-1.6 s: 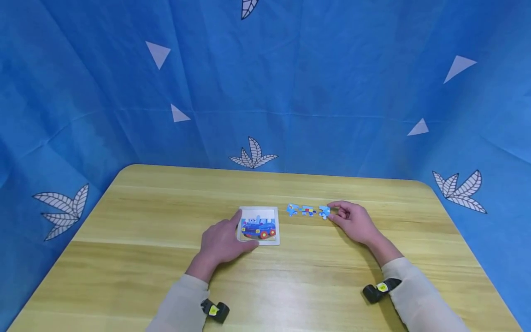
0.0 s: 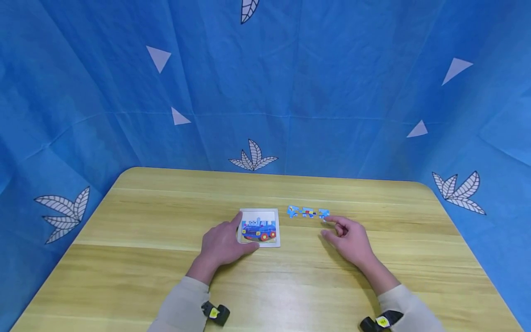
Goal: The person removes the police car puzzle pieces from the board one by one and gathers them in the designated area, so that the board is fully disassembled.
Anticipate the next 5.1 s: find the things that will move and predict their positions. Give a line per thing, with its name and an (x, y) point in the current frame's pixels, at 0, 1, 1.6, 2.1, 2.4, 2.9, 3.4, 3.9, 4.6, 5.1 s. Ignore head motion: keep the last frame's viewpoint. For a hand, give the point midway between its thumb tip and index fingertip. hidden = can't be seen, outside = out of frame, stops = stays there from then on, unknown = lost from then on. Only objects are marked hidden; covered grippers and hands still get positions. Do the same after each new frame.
right hand: (323, 225) (287, 231) (269, 223) (256, 220) (253, 222) (252, 226) stops

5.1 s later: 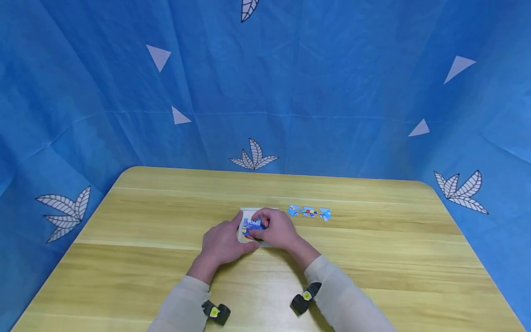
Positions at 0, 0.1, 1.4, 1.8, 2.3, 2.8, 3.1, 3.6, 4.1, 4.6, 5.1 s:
blue puzzle piece with car hood: (251, 223) (251, 224) (272, 226) (283, 226) (291, 225) stops
right hand: (253, 226) (253, 226) (272, 227) (284, 226) (293, 226) (294, 225) (293, 226) (276, 228) (262, 225) stops

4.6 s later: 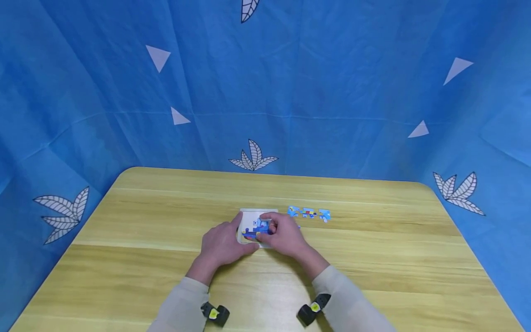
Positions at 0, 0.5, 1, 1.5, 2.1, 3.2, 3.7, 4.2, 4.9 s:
blue puzzle piece with cartoon eye: (259, 225) (258, 225) (258, 225) (258, 225) (257, 227) (260, 227) (269, 228) (283, 231) (304, 230)
right hand: (260, 226) (260, 228) (260, 228) (261, 229) (261, 230) (264, 228) (274, 231) (287, 231) (309, 229)

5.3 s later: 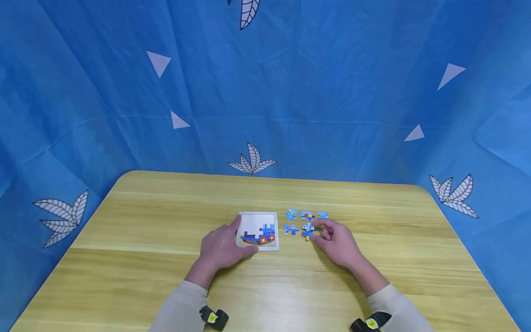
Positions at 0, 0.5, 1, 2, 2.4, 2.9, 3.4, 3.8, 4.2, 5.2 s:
right hand: (312, 231) (312, 232) (312, 231) (294, 236) (279, 235) (270, 230) stops

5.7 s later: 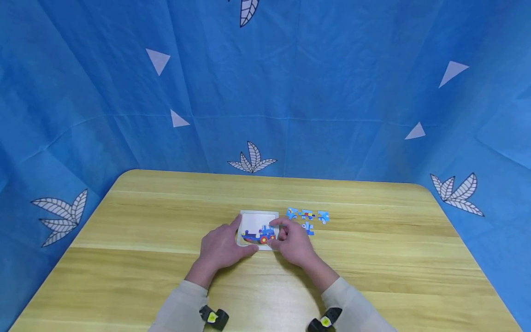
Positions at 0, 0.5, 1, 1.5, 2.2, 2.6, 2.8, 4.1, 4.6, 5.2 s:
blue puzzle piece with car rear window: (267, 231) (266, 232) (265, 233) (269, 235) (287, 240) (299, 241) (306, 239) (324, 231) stops
right hand: (270, 233) (270, 234) (269, 235) (273, 236) (291, 241) (303, 242) (310, 241) (327, 230) (328, 229) (324, 233)

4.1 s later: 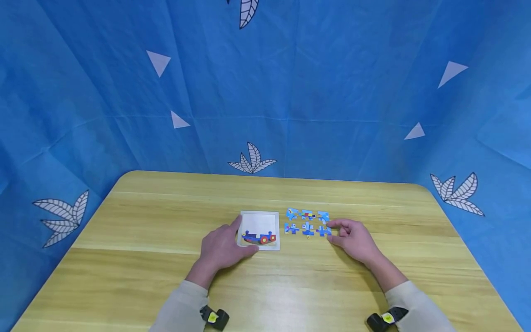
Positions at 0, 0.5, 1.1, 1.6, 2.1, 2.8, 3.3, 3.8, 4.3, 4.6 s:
right hand: (328, 230) (328, 229) (324, 233) (308, 241) (287, 239) (262, 230) (252, 231) (253, 235) stops

